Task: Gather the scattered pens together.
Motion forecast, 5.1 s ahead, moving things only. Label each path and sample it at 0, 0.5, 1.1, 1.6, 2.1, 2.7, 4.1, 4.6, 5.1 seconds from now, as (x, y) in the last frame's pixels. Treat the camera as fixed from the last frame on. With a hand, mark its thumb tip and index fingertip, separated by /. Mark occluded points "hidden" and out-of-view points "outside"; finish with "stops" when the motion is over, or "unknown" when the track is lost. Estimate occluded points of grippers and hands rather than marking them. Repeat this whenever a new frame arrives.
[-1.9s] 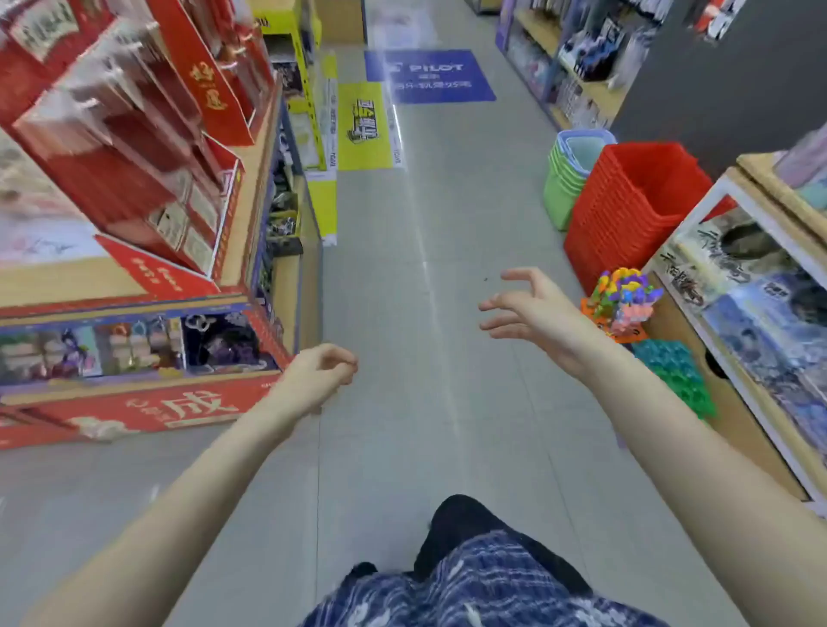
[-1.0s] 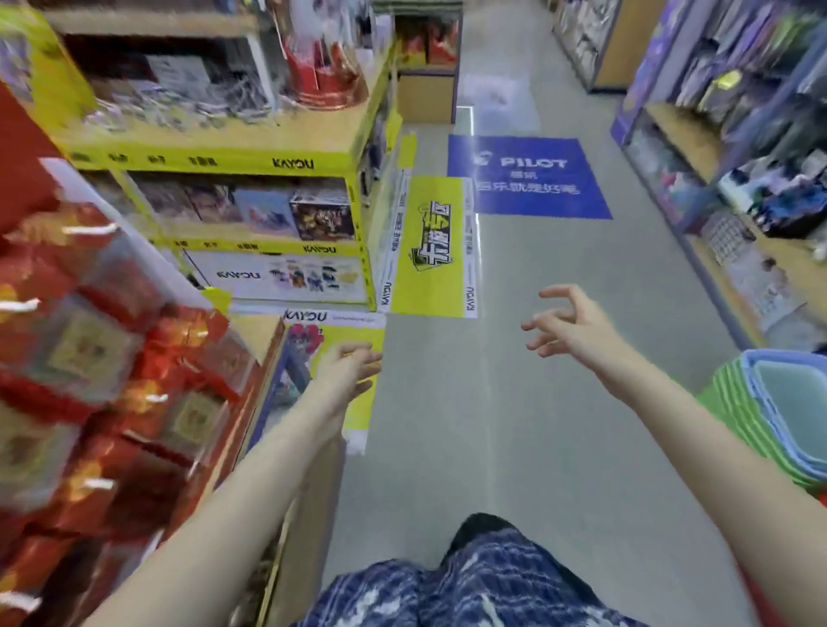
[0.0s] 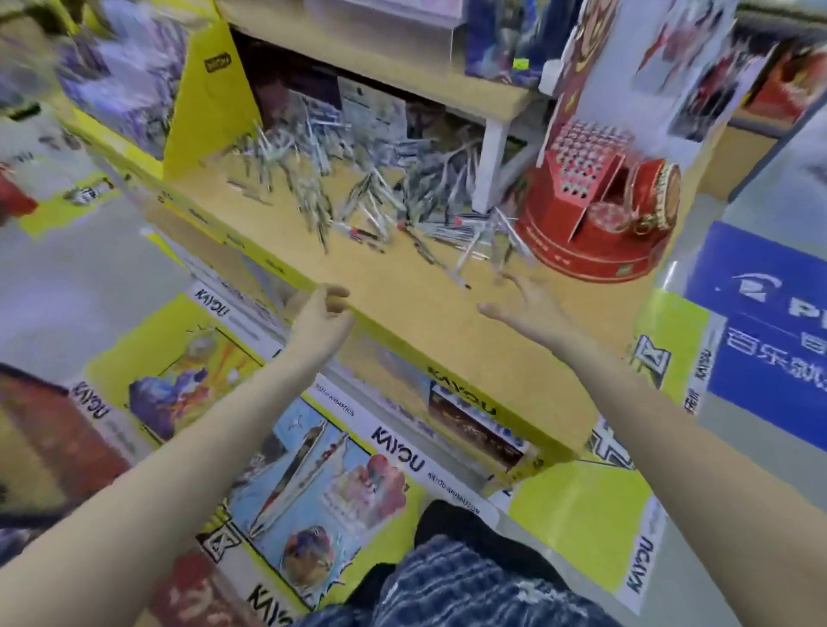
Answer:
pile of white and clear pens: (368, 181) (368, 181) (382, 196) (384, 197) (382, 200) (388, 204) (404, 224) (407, 230) (386, 221)
left hand: (346, 308)/(348, 293) (380, 264)/(396, 226) (387, 272)/(415, 216) (389, 273)/(415, 218) (396, 263)/(416, 253) (372, 178)/(385, 158) (407, 160)/(422, 153) (395, 163)/(407, 168) (379, 183)/(400, 172)
right hand: (476, 302)/(495, 271) (453, 247)/(479, 228) (473, 224)/(497, 216) (456, 249)/(482, 242) (457, 237)/(472, 234) (444, 170)/(469, 159) (454, 122)/(449, 135) (444, 138)/(455, 145) (413, 141)/(408, 162)

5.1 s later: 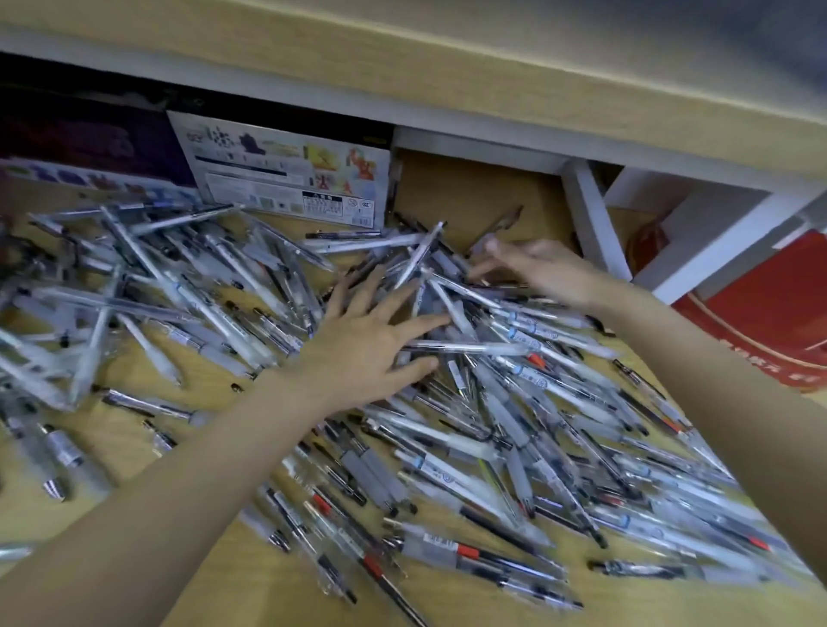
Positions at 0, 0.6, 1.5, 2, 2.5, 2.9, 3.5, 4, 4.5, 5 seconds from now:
pile of white and clear pens: (413, 388) (392, 392) (350, 407) (363, 404) (326, 386) (355, 395) (380, 389) (423, 388) (405, 379) (404, 375)
left hand: (442, 357)/(457, 308) (404, 359)/(403, 343) (373, 354)/(378, 324) (365, 363)/(367, 335) (460, 412)/(453, 354) (514, 406)/(499, 367) (519, 328)/(506, 304) (595, 328)/(590, 289) (596, 317)/(587, 282) (593, 309)/(584, 272)
right hand: (479, 241)/(461, 281) (474, 269)/(470, 264) (397, 210)/(397, 196) (472, 265)/(464, 275) (533, 371)/(513, 330) (591, 306)/(607, 303) (554, 323)/(563, 328) (657, 380)/(624, 360) (657, 383)/(626, 359) (647, 364)/(623, 362)

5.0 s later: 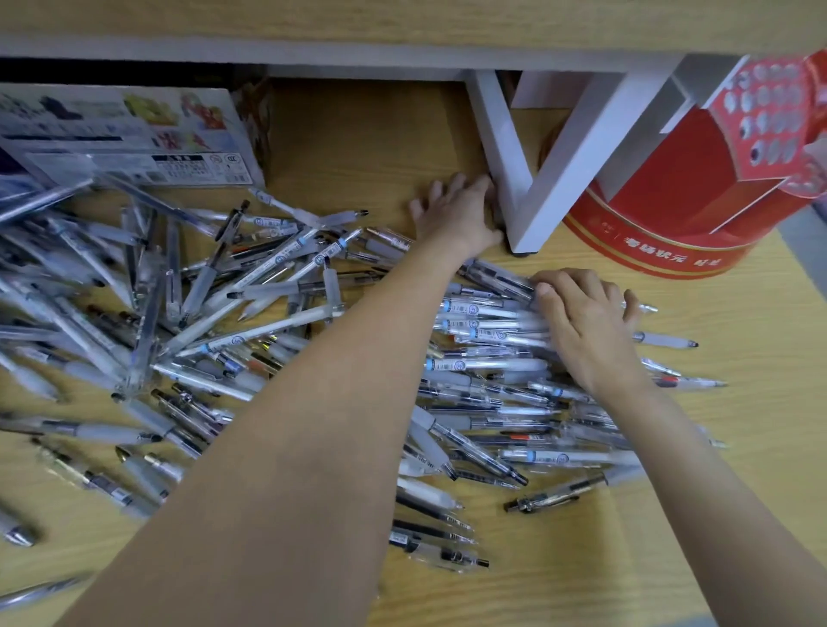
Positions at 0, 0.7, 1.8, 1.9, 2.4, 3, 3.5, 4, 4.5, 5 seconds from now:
pile of white and clear pens: (317, 336) (362, 343) (362, 359) (367, 366) (313, 385) (137, 364) (114, 364) (117, 397) (111, 413) (110, 415)
left hand: (500, 231)/(490, 191) (441, 223)/(439, 193) (522, 326)/(496, 285) (533, 348)/(504, 296) (462, 348)/(433, 285) outside outside outside outside outside
right hand: (545, 281)/(530, 281) (540, 274)/(540, 244) (655, 328)/(632, 338) (675, 326)/(644, 318) (595, 312)/(557, 282) outside outside outside/(10, 350) outside outside

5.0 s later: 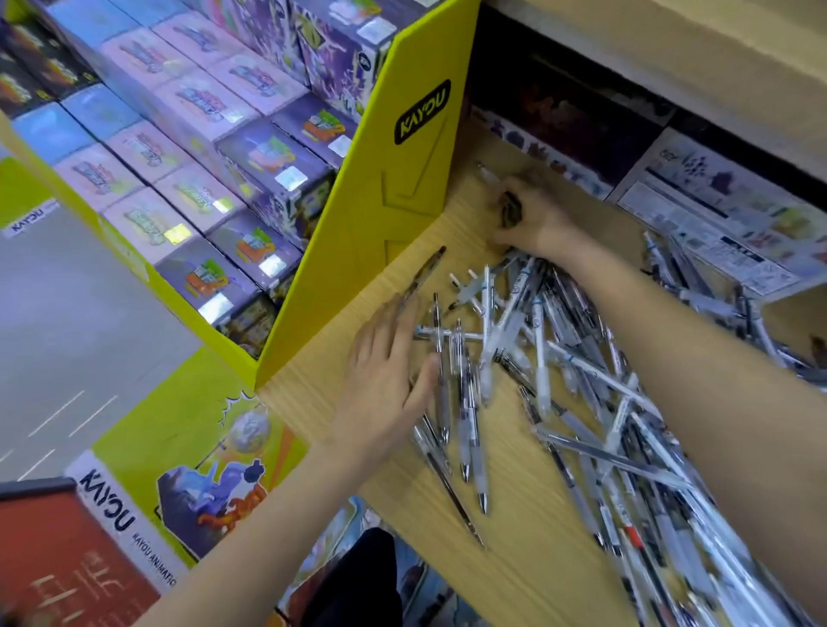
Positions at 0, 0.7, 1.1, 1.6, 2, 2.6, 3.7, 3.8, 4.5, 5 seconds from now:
pile of white and clear pens: (614, 420) (663, 451) (649, 445) (673, 465) (670, 461) (664, 459) (775, 498) (779, 503) outside outside
left hand: (438, 352)/(419, 290) (488, 350)/(453, 312) (480, 357)/(441, 297) (527, 384)/(470, 309) (549, 396)/(477, 316) (554, 393)/(486, 316) (630, 503)/(571, 449) (638, 510)/(583, 450) outside outside
right hand: (493, 233)/(490, 205) (654, 301)/(656, 269) (594, 251)/(616, 212) (605, 289)/(604, 238) (717, 292)/(724, 276) (685, 323)/(684, 298) (712, 617)/(695, 557) (720, 622)/(703, 554) outside outside

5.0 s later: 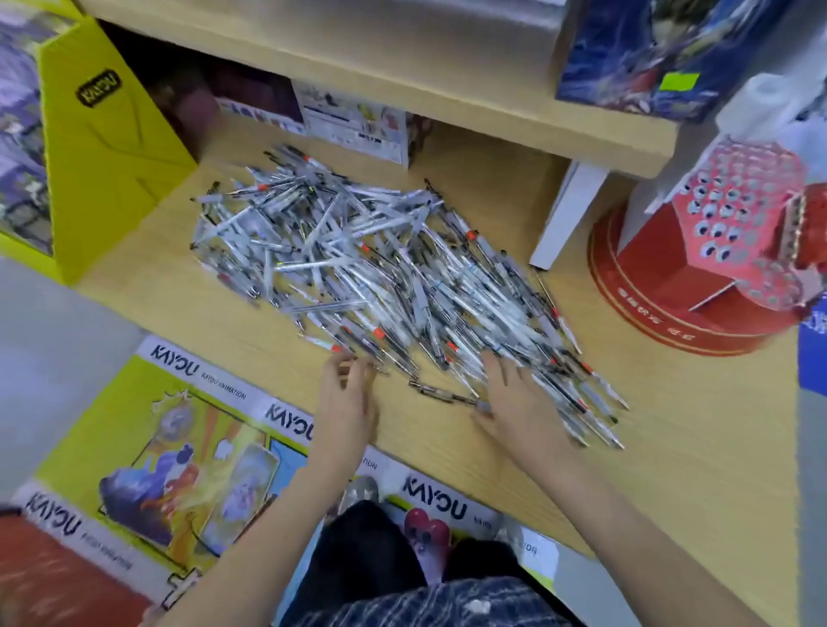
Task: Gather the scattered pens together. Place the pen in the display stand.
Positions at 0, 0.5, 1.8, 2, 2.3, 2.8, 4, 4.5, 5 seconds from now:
pile of white and clear pens: (394, 278) (393, 278) (383, 264) (382, 269) (399, 286) stops
handful of pens: hidden hidden (515, 368) (537, 377) (578, 376) (773, 371) outside outside outside
grey-grip pen with black clip: (452, 397) (463, 405) (463, 405) (464, 408) (482, 407) (621, 357) (825, 301) outside hidden
left hand: (360, 400)/(371, 364) (470, 418)/(426, 355) (413, 350)/(367, 342) (445, 389)/(415, 375) (473, 419)/(464, 411) (686, 356)/(680, 367) outside outside outside
right hand: (476, 394)/(483, 338) (516, 431)/(534, 352) (526, 385)/(523, 344) (547, 394)/(554, 373) (589, 399)/(602, 382) (732, 356)/(731, 367) outside outside outside

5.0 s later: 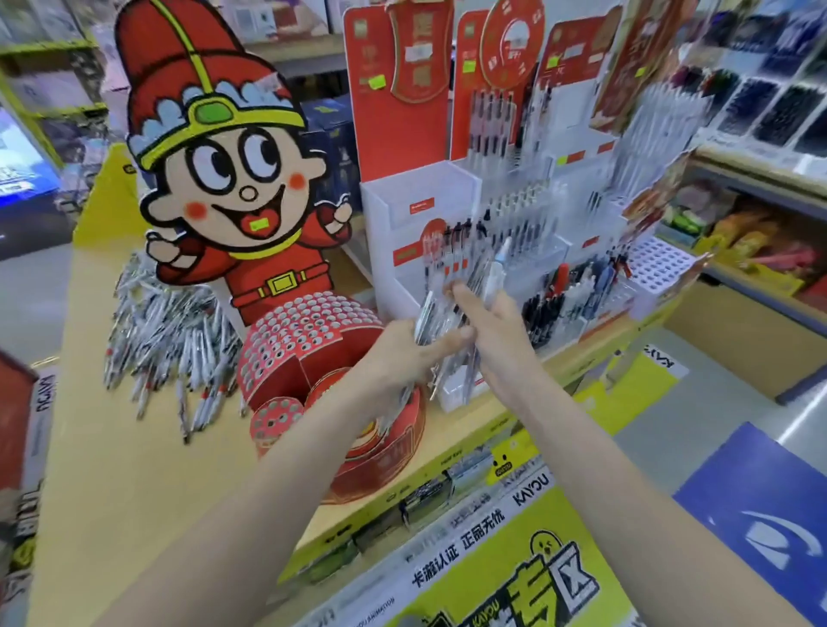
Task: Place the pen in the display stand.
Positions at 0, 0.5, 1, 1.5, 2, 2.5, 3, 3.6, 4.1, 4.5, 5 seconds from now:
handful of pens: (459, 323) (490, 262) (582, 224) (615, 214) (615, 217) (617, 222) (638, 211) (644, 204) (550, 223) (426, 324) (394, 341)
white pen: hidden (565, 245) (701, 208) (660, 205) (628, 231) (639, 226) (639, 226) hidden hidden hidden hidden
translucent white pen: hidden hidden hidden hidden hidden (638, 236) (695, 206) (676, 203) (593, 213) (487, 314) (436, 345)
left hand: (470, 330)/(459, 349) (511, 274)/(492, 294) (598, 227)/(593, 248) (622, 207)/(639, 229) (631, 213)/(635, 234) (634, 212)/(632, 239) (654, 204)/(657, 221) (663, 204)/(658, 220) (562, 219)/(569, 235) (441, 318)/(445, 334) (413, 341)/(419, 346)
right hand: (455, 281)/(448, 290) (547, 221)/(530, 238) (711, 198)/(718, 212) (637, 213)/(638, 230) (618, 244)/(611, 237) (627, 238)/(628, 246) (679, 192)/(685, 197) (667, 182)/(650, 199) (591, 207)/(588, 210) (483, 315)/(491, 320) (434, 342)/(441, 357)

